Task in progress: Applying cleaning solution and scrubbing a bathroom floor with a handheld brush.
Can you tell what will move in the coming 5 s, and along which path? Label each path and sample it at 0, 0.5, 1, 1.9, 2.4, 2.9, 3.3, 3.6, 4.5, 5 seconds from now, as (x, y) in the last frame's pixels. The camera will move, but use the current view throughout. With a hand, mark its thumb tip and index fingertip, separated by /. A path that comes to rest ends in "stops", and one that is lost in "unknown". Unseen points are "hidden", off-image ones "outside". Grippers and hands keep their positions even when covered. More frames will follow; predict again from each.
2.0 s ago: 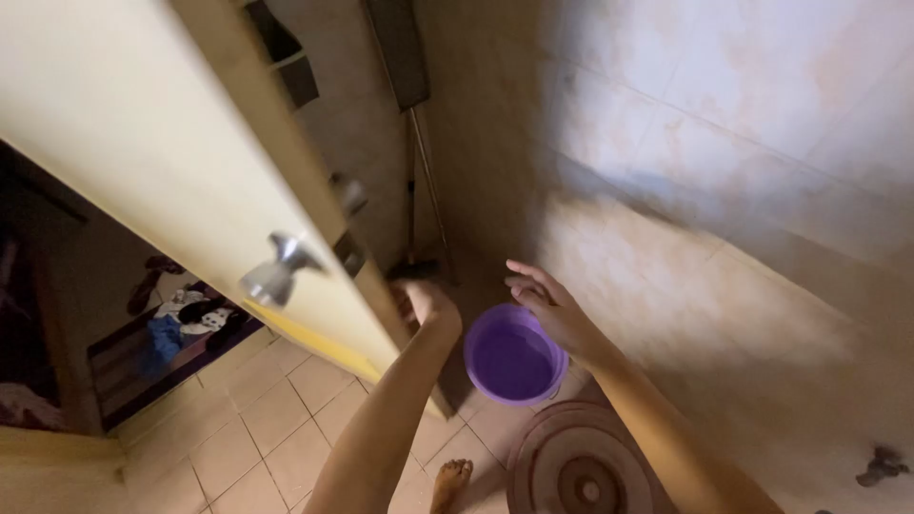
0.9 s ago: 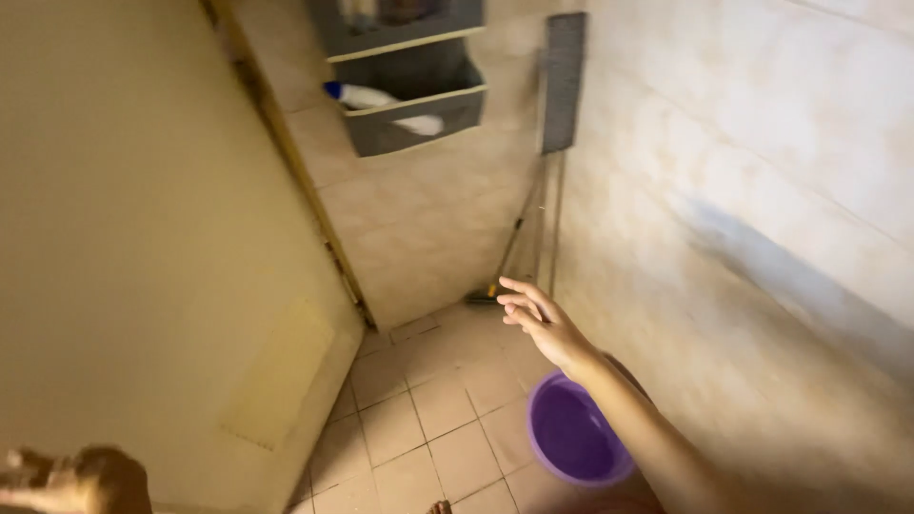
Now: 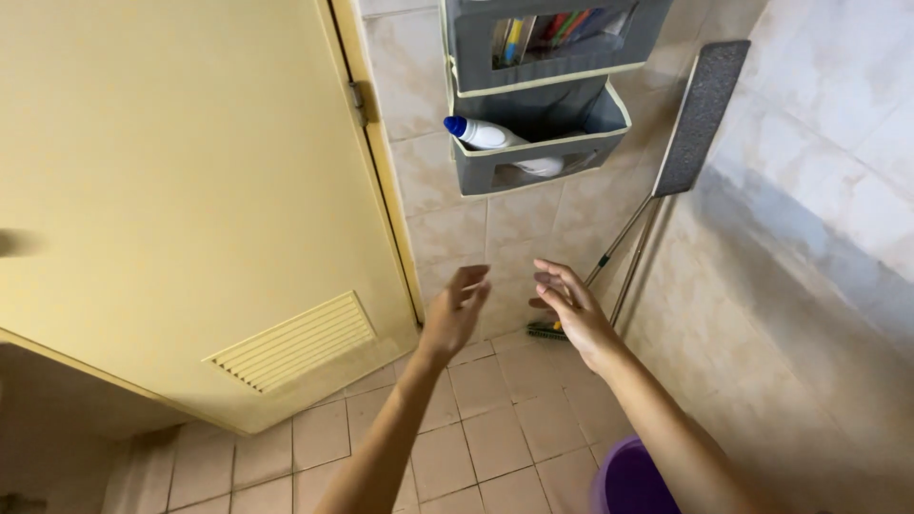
white Tuff cleaner bottle: (507, 147) (507, 147) (500, 123) (488, 126) (501, 103) (508, 40) (482, 112) (451, 183) (397, 295) (339, 341)
blue bottle cap: (454, 126) (454, 126) (468, 76) (475, 74) (493, 36) outside outside (450, 85) (363, 204) (285, 277)
left hand: (484, 283)/(481, 268) (523, 227)/(493, 197) (463, 114)/(423, 104) (471, 127)/(447, 119) (469, 123)/(455, 116) (484, 146)/(455, 115) (504, 170)/(468, 119) (475, 225)/(449, 195) (433, 321)/(402, 302) (389, 357)/(357, 350)
right hand: (542, 287)/(536, 265) (554, 235)/(554, 214) (502, 151)/(509, 111) (480, 166)/(473, 122) (491, 138)/(485, 101) (500, 92)/(504, 42) (487, 131)/(482, 98) (451, 198)/(441, 174) (382, 275)/(392, 262) (342, 322)/(316, 322)

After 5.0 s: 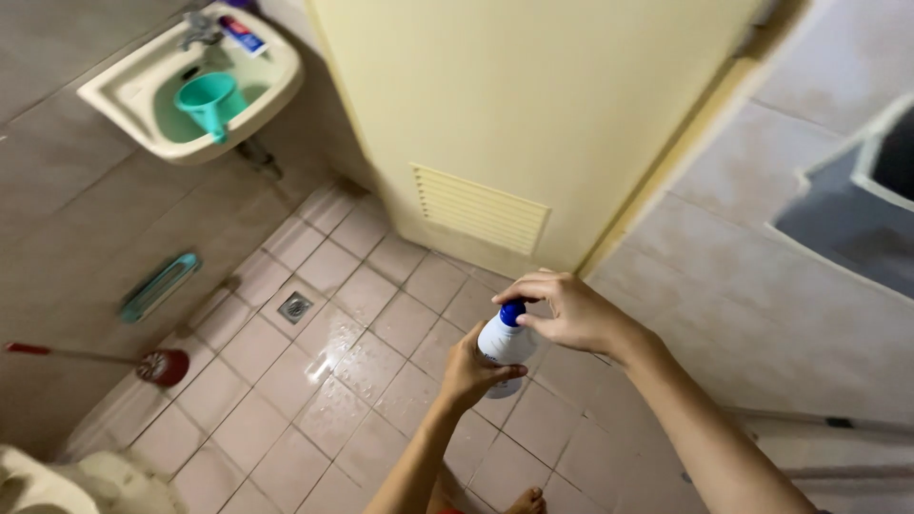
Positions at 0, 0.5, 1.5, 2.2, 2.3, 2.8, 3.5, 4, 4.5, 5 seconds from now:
white Tuff cleaner bottle: (501, 350) (372, 327) (243, 225) (183, 188) (163, 178) (123, 148) (139, 39) (147, 10) (134, 35) (121, 68)
blue bottle cap: (511, 311) (340, 288) (172, 153) (113, 113) (74, 102) (43, 78) outside outside outside (77, 18)
small clear toothbrush head cover: hidden hidden (147, 111) (147, 111) (147, 111) (147, 111) hidden hidden (156, 116) (150, 146)
left hand: (527, 370)/(507, 331) (435, 353)/(414, 324) (331, 266)/(303, 254) (281, 232)/(248, 223) (270, 228)/(240, 221) (228, 195)/(196, 198) (165, 82)/(141, 72) (197, 132)/(193, 122) (166, 119)/(145, 108) (157, 148)/(145, 149)
right hand: (519, 325)/(498, 303) (397, 317)/(394, 291) (270, 233)/(286, 213) (212, 195)/(240, 180) (201, 189)/(208, 173) (172, 163)/(172, 148) (190, 89)/(191, 70) (193, 62)/(198, 46) (182, 85)/(182, 64) (167, 112)/(161, 88)

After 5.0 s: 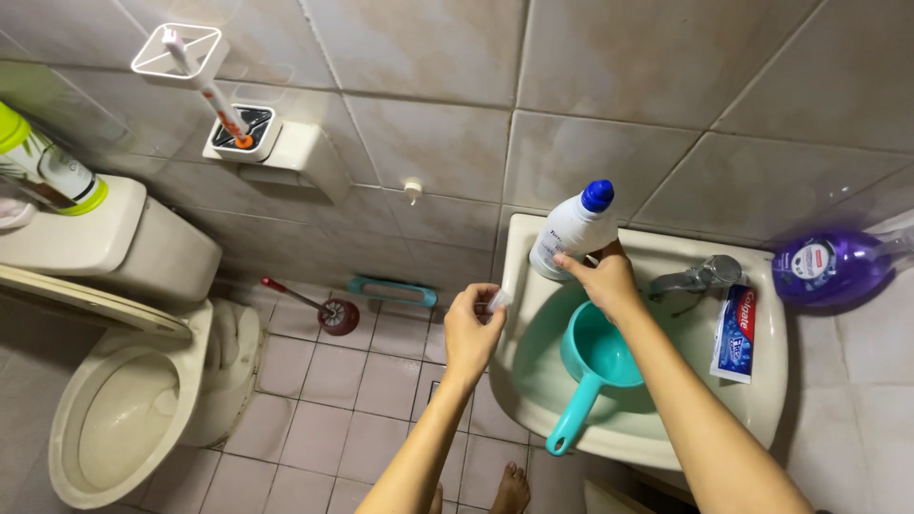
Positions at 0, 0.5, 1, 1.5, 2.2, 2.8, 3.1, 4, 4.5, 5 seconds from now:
small clear toothbrush head cover: (500, 300) (498, 272) (428, 197) (262, 71) (220, 78) (183, 49) stops
Colgate toothpaste tube: (735, 333) (735, 333) (735, 333) (735, 333) (735, 333) (735, 333) (735, 333) (748, 343) (770, 366) (758, 285)
left hand: (503, 305)/(496, 289) (495, 285)/(488, 276) (347, 214)/(332, 209) (261, 98)/(230, 88) (273, 113)/(243, 96) (311, 165)/(245, 137) (421, 253)/(404, 230) (635, 351)/(635, 324) (636, 361)/(635, 332) (634, 361)/(634, 333)
right hand: (557, 260)/(584, 222) (529, 276)/(526, 265) (426, 209)/(421, 184) (280, 80)/(263, 59) (259, 94)/(209, 64) (336, 168)/(315, 115) (487, 267)/(489, 249) (715, 371)/(762, 351) (794, 395)/(808, 373) (816, 308)/(788, 303)

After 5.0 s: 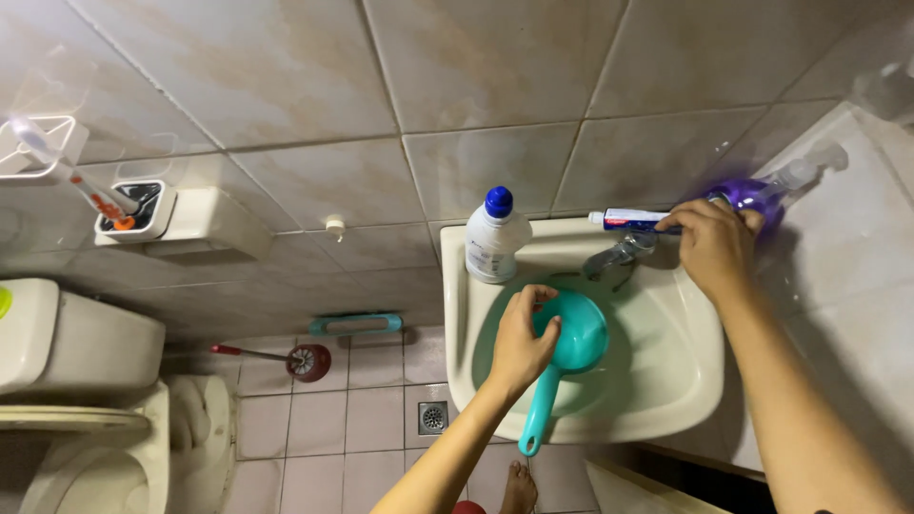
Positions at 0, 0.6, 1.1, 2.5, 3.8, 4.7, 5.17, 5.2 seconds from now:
white Tuff cleaner bottle: (494, 243) (494, 243) (494, 243) (460, 267) outside outside outside outside
blue bottle cap: (498, 201) (498, 201) (498, 201) (446, 230) outside outside hidden hidden
Colgate toothpaste tube: (638, 221) (609, 220) (609, 223) (585, 225) hidden hidden hidden hidden
left hand: (557, 318)/(550, 294) (517, 317)/(512, 299) (501, 313)/(495, 298) (490, 276)/(449, 237) (310, 494)/(248, 481) outside outside outside
right hand: (688, 227)/(666, 229) (646, 226)/(636, 226) (647, 232)/(636, 212) (447, 243)/(430, 213) outside/(160, 513) outside outside outside

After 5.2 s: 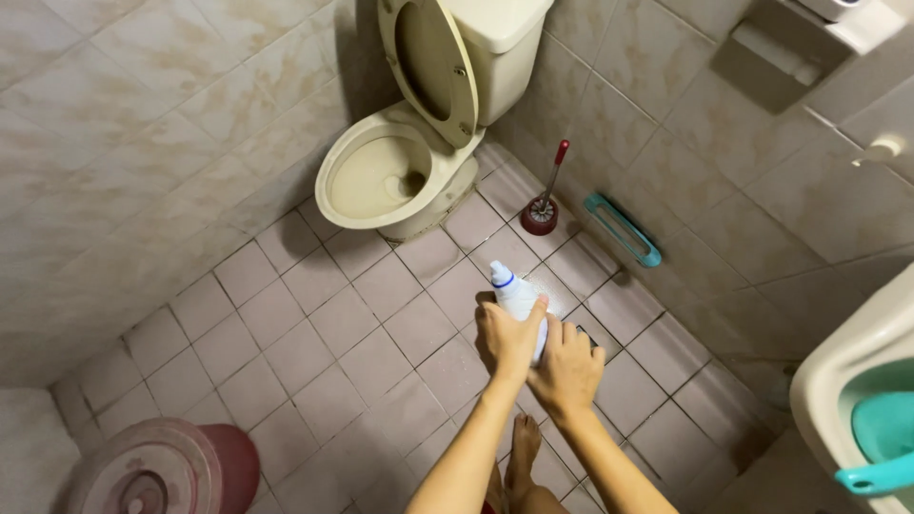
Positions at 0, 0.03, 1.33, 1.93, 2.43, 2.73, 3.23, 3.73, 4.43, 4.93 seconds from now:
white Tuff cleaner bottle: (523, 310) (524, 311) (567, 307) (553, 310) (537, 320) (490, 318) (410, 323) (346, 308) (336, 296) (288, 268)
left hand: (549, 298)/(503, 302) (551, 298)/(505, 302) (548, 321)/(545, 315) (524, 320)/(532, 327) (505, 326)/(513, 330) (467, 333)/(471, 336) (378, 331)/(390, 335) (318, 329)/(332, 333) (304, 312)/(320, 316) (275, 280)/(295, 282)
right hand: (519, 362)/(552, 316) (523, 360)/(553, 314) (561, 294)/(558, 307) (548, 294)/(544, 309) (537, 298)/(525, 311) (485, 303)/(482, 317) (410, 303)/(406, 316) (337, 297)/(349, 308) (328, 280)/(337, 294) (267, 269)/(291, 278)

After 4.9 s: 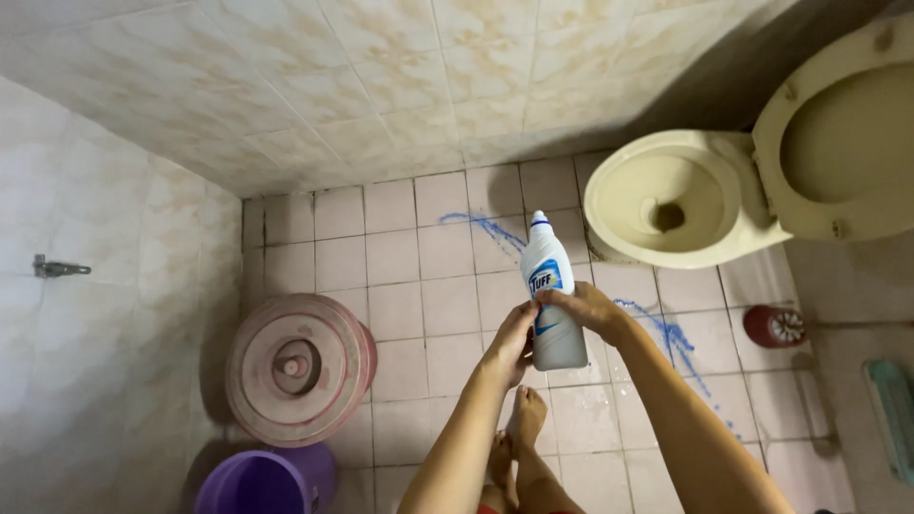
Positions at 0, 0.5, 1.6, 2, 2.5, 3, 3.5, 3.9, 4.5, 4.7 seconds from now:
white Tuff cleaner bottle: (551, 296) (543, 275) (417, 257) (344, 237) (419, 260) (448, 296) (494, 353) (511, 397) (558, 459) (533, 485)
left hand: (533, 302)/(540, 306) (525, 272)/(530, 280) (394, 270)/(407, 273) (326, 263)/(343, 257) (390, 273)/(399, 273) (425, 307)/(436, 310) (463, 351)/(469, 351) (491, 399)/(500, 405) (524, 459)/(527, 454) (505, 478)/(509, 479)
right hand: (541, 294)/(543, 303) (536, 258)/(534, 273) (406, 245)/(422, 260) (328, 232)/(349, 242) (409, 242)/(416, 257) (439, 280)/(451, 296) (495, 334)/(491, 345) (501, 389)/(506, 399) (560, 443)/(550, 445) (528, 478)/(524, 482)

